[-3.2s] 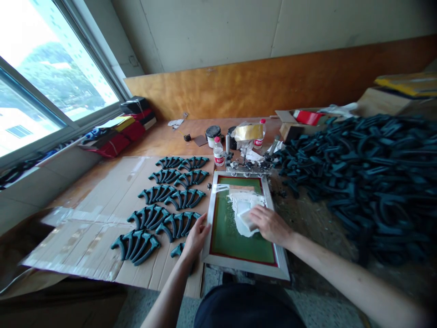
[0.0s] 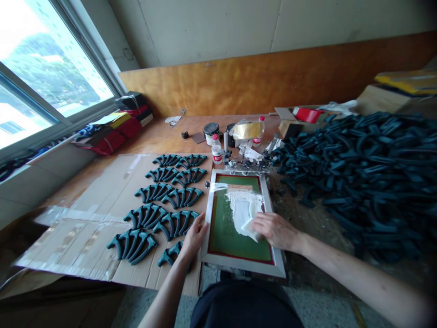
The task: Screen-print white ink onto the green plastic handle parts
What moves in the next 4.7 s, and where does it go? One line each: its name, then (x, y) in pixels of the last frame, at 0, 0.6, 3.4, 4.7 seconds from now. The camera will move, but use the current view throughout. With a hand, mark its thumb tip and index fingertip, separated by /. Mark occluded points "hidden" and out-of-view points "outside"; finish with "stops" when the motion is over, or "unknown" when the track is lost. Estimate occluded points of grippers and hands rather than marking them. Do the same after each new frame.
small ink squeegee: (251, 229) (247, 189) (250, 179) (250, 179)
left hand: (208, 222)/(205, 214) (207, 219)/(201, 208) (200, 210)/(204, 206) (199, 204)/(203, 201)
right hand: (258, 225)/(255, 230) (248, 197)/(240, 182) (274, 193)/(269, 185) (266, 170)/(266, 160)

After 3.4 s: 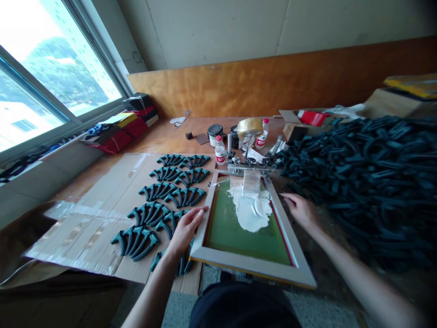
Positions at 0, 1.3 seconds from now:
right hand: (277, 195)/(272, 187) (269, 172)/(270, 162)

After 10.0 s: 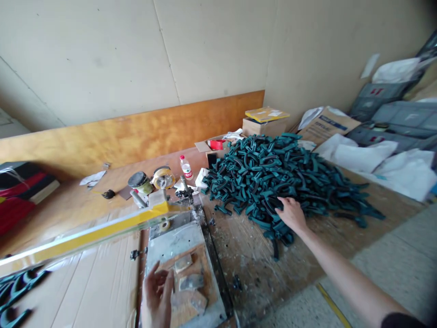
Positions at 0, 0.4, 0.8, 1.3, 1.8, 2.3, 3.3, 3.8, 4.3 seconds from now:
yellow-edged screen printing frame: (89, 234) (89, 234) (89, 234) (89, 234) (89, 234) (89, 234) (89, 234) (149, 295) (172, 290)
small ink squeegee: hidden hidden hidden hidden hidden hidden hidden (171, 224) (174, 257)
bunch of green plastic handles: (279, 223) (274, 224) (283, 222) (269, 223) (245, 223) (252, 230) (237, 244) hidden hidden
left hand: (171, 275)/(157, 266) (189, 258)/(183, 252) (272, 214)/(260, 192) (259, 209)/(257, 196) (241, 215)/(236, 199) (244, 226)/(230, 202) (24, 292)/(39, 275) (54, 327)/(90, 313) outside/(126, 310)
right hand: (278, 209)/(279, 200) (269, 205)/(269, 203) (310, 208)/(308, 210) (277, 213)/(279, 209) (251, 216)/(249, 209) (262, 211)/(257, 204) (185, 277)/(176, 280) (195, 239)/(197, 236) (175, 264)/(171, 267)

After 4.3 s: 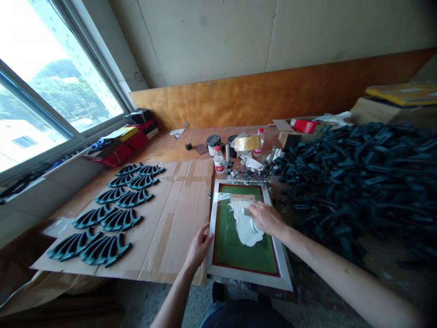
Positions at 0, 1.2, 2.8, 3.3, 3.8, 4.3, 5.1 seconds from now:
yellow-edged screen printing frame: (246, 232) (256, 196) (250, 228) (245, 234) (247, 233) (257, 189) (251, 162)
small ink squeegee: (249, 211) (248, 172) (248, 172) (254, 234) (258, 239) (250, 170) (250, 170)
green plastic handle: hidden hidden hidden hidden hidden (259, 230) (178, 241)
left hand: (213, 234)/(210, 225) (193, 177)/(206, 181) (202, 213)/(208, 213) (212, 233)/(210, 226) (211, 231)/(208, 224) (194, 179)/(206, 184) (189, 240)/(193, 250)
right hand: (254, 216)/(251, 217) (271, 199)/(273, 202) (278, 210)/(270, 208) (261, 231)/(256, 234) (259, 236)/(252, 234) unknown

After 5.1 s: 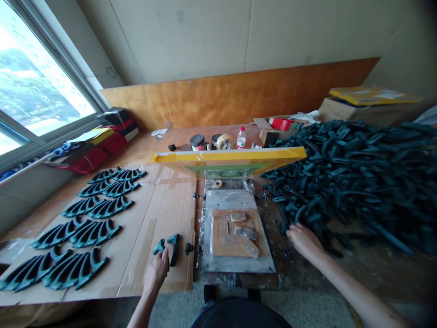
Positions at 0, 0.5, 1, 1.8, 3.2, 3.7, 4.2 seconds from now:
yellow-edged screen printing frame: (229, 162) (229, 162) (229, 229) (229, 229) (228, 161) (228, 161) (231, 224)
small ink squeegee: (227, 169) (227, 169) (227, 169) (232, 230) hidden hidden (232, 184)
green plastic handle: (160, 248) (168, 253) (168, 253) (168, 253) (168, 253) (168, 253) hidden
green plastic handle: hidden (240, 227) hidden hidden (158, 252) (159, 262) hidden
left hand: (173, 245)/(177, 255) (176, 195)/(183, 199) (185, 225)/(190, 221) (194, 238)/(194, 229) (168, 251)/(175, 260) (173, 224)/(170, 235) (179, 214)/(189, 211)
right hand: (287, 234)/(284, 238) (247, 225)/(241, 223) unknown

